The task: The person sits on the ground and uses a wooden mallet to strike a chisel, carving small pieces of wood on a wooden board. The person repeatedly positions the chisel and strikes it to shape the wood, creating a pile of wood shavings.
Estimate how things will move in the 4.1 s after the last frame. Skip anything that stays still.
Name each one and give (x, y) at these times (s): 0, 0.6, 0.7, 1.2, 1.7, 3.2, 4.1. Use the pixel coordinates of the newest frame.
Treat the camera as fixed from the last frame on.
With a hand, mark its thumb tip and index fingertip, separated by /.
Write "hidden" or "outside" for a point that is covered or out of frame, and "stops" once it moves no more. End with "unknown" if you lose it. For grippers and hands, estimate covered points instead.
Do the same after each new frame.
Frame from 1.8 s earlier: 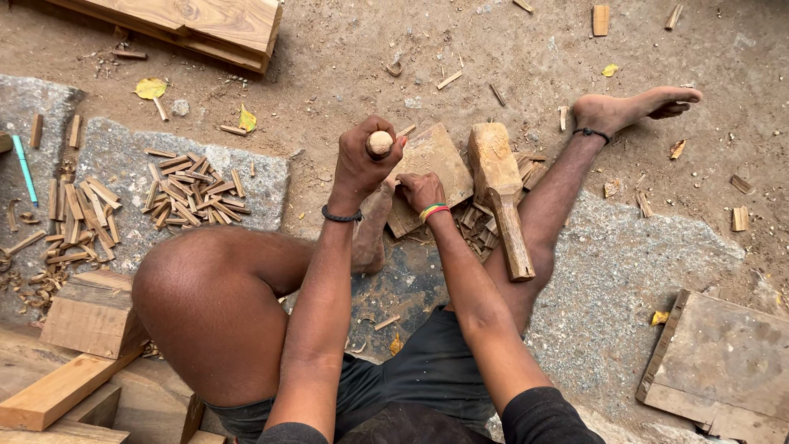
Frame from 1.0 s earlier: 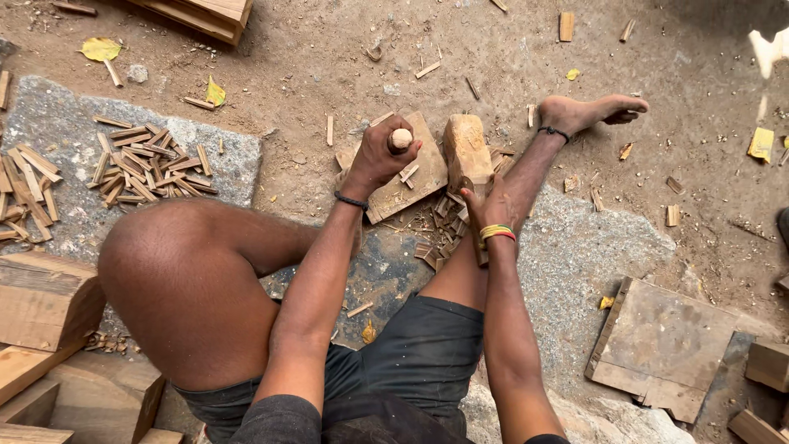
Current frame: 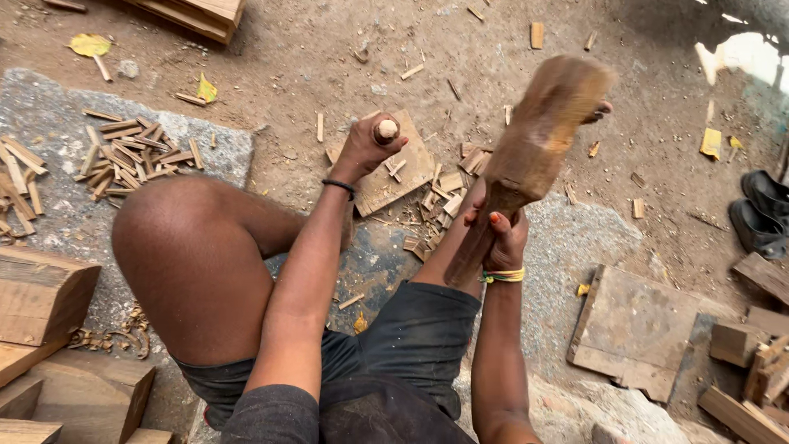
wooden-handled chisel: (386, 130) (387, 148) (386, 144) (370, 157) (389, 137) (393, 141) (384, 150)
wooden mallet: (536, 148) (620, 167) (508, 133) (468, 153) (507, 189) (522, 172) (466, 127)
left hand: (407, 140)/(392, 134) (407, 158)/(395, 150) (403, 158)/(392, 146) (393, 165)/(381, 161) (410, 148)/(396, 140) (412, 154)/(404, 147) (396, 165)/(390, 152)
right hand: (492, 213)/(494, 191) (502, 200)/(522, 193) (470, 202)/(501, 180) (453, 217)/(495, 194) (471, 244)/(491, 233) (476, 232)/(518, 215) (450, 203)/(493, 177)

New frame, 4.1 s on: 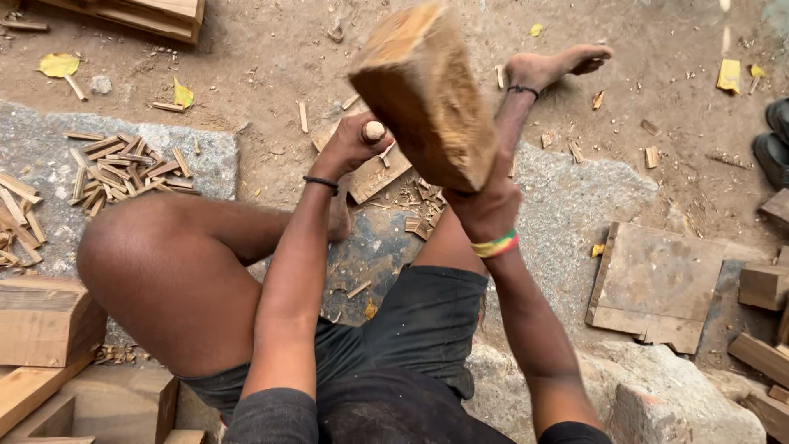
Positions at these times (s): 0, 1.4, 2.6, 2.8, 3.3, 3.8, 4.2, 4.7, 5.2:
wooden-handled chisel: (374, 131) hidden (423, 101) (441, 109) (83, 143) (124, 67) (92, 37) outside outside
wooden mallet: (429, 105) (387, 154) (532, 250) (541, 252) (543, 223) stops
bunch of split wood sticks: (387, 157) (387, 157) (387, 157) (387, 157) (387, 157) (399, 115) (373, 93) (378, 128) (407, 146)
left hand: (387, 145)/(380, 131) (370, 164)/(366, 146) (455, 116)/(437, 101) (465, 125)/(455, 108) (269, 105)/(256, 117) (177, 34)/(133, 25) (177, 20)/outside outside outside
right hand: (444, 181)/(486, 148) (427, 208)/(455, 173) (505, 274)/(532, 274) (507, 273)/(529, 277) (525, 225)/(527, 225) (392, 113)/(409, 114) (369, 104)/(376, 104) (382, 143)/(392, 122) (402, 150)/(406, 154)

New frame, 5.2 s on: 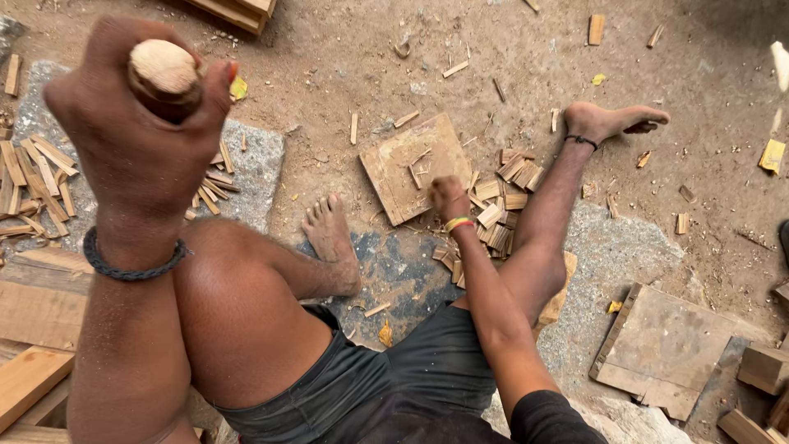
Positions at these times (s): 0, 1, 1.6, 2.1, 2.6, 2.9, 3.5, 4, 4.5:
wooden-handled chisel: (164, 76) (88, 60) (11, 19) (86, 67) (74, 76) (64, 61) (319, 108) (278, 186) (228, 238)
bunch of split wood sticks: (441, 191) (337, 194) hidden hidden hidden hidden hidden hidden hidden
left hand: (223, 74)/(176, 64) (134, 51)/(63, 8) (71, 9)/outside (125, 53)/(89, 62) (121, 77)/(106, 74) (145, 65)/(100, 56) (368, 130)/(349, 113) (336, 169)/(311, 162) (267, 196)/(228, 194)
right hand: (433, 189)/(436, 193) (345, 190)/(351, 181) (292, 151)/(296, 151) (398, 221)/(375, 220) unknown

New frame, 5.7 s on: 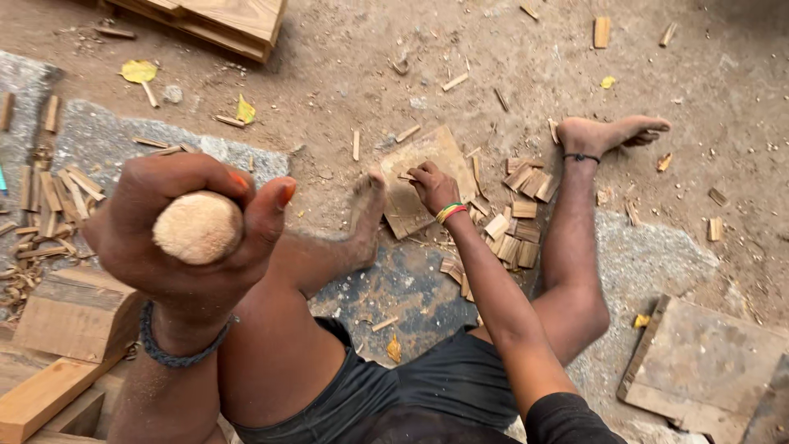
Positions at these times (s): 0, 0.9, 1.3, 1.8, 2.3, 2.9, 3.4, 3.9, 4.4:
wooden-handled chisel: (197, 227) (215, 213) (208, 195) (216, 178) (381, 183) (494, 186) (448, 140) (447, 149) (421, 134)
wooden mallet: (563, 341) (563, 341) (563, 341) (563, 341) (563, 341) (563, 341) (563, 341) (578, 277) (681, 287)
left hand: (282, 194)/(230, 189) (294, 171)/(242, 175) (287, 156)/(243, 158) (276, 175)/(242, 160) unknown
right hand: (413, 183)/(409, 176) (406, 179)/(402, 169) (408, 180)/(404, 171) (569, 232)/(577, 221) (576, 372)/(580, 378) (543, 361)/(546, 366) (558, 290)/(565, 293) (560, 277)/(568, 279) (613, 295)/(623, 297)

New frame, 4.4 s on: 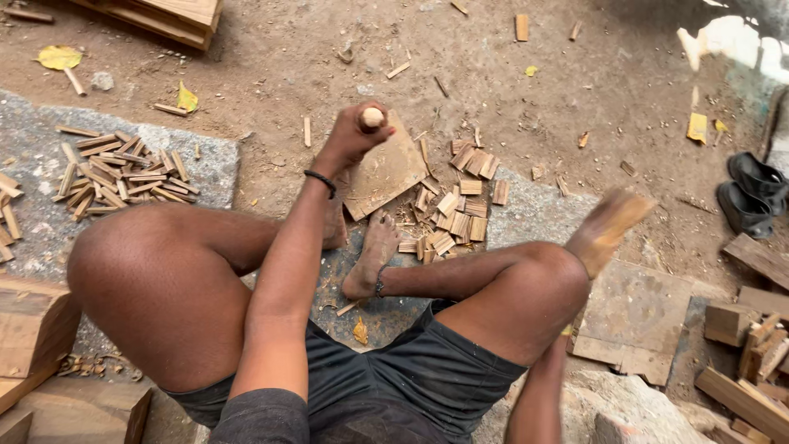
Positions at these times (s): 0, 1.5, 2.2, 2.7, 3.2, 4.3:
wooden-handled chisel: (371, 118) hidden hidden (383, 143) (398, 146) (390, 121)
wooden mallet: (604, 237) (418, 156) (415, 149) (451, 174) (593, 209) (467, 191)
left hand: (395, 133)/(385, 127) (393, 157)/(390, 152) (396, 157)/(395, 139) (401, 164)/(396, 149) (407, 165)/(403, 152) (414, 133)/(400, 127)
right hand: (550, 266)/(558, 267) (450, 216)/(472, 208) (443, 224)/(470, 208) (446, 238)/(479, 224) (475, 214)/(492, 207) (453, 250)/(478, 236)

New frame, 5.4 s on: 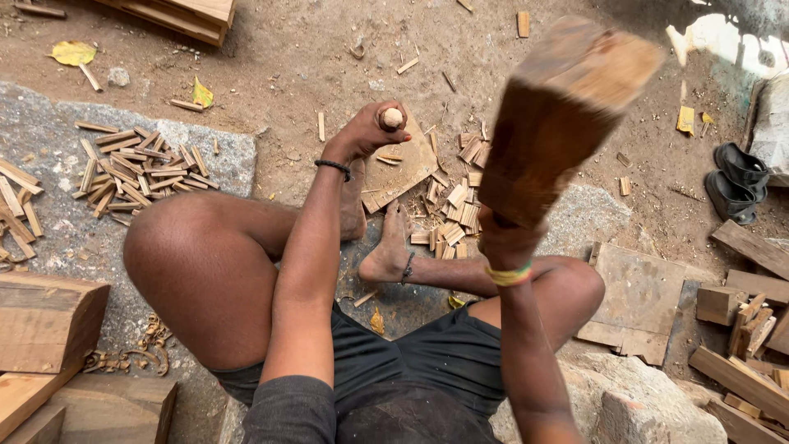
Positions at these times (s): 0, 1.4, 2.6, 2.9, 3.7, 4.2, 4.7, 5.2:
wooden-handled chisel: (391, 118) (372, 136) (272, 77) (279, 79) (279, 96) (285, 97) (277, 102) (281, 105)
wooden mallet: (555, 130) (422, 134) (461, 141) stops
bunch of short wood pegs: (388, 159) (388, 159) hidden hidden (366, 136) (374, 165) (383, 151) (364, 161)
left hand: (409, 140)/(401, 125) (387, 152)/(389, 127) (299, 61)/(285, 67) (303, 64)/(290, 69) (300, 82)/(289, 87) (305, 86)/(294, 92) (295, 89)/(286, 92) (299, 95)/(291, 98)
right hand: (480, 201)/(504, 190) (438, 205)/(469, 184) (369, 182)/(368, 157) (396, 132)/(399, 123) (369, 151)/(368, 142) (394, 164)/(402, 145) (380, 160)/(381, 163) (372, 166)/(362, 157)

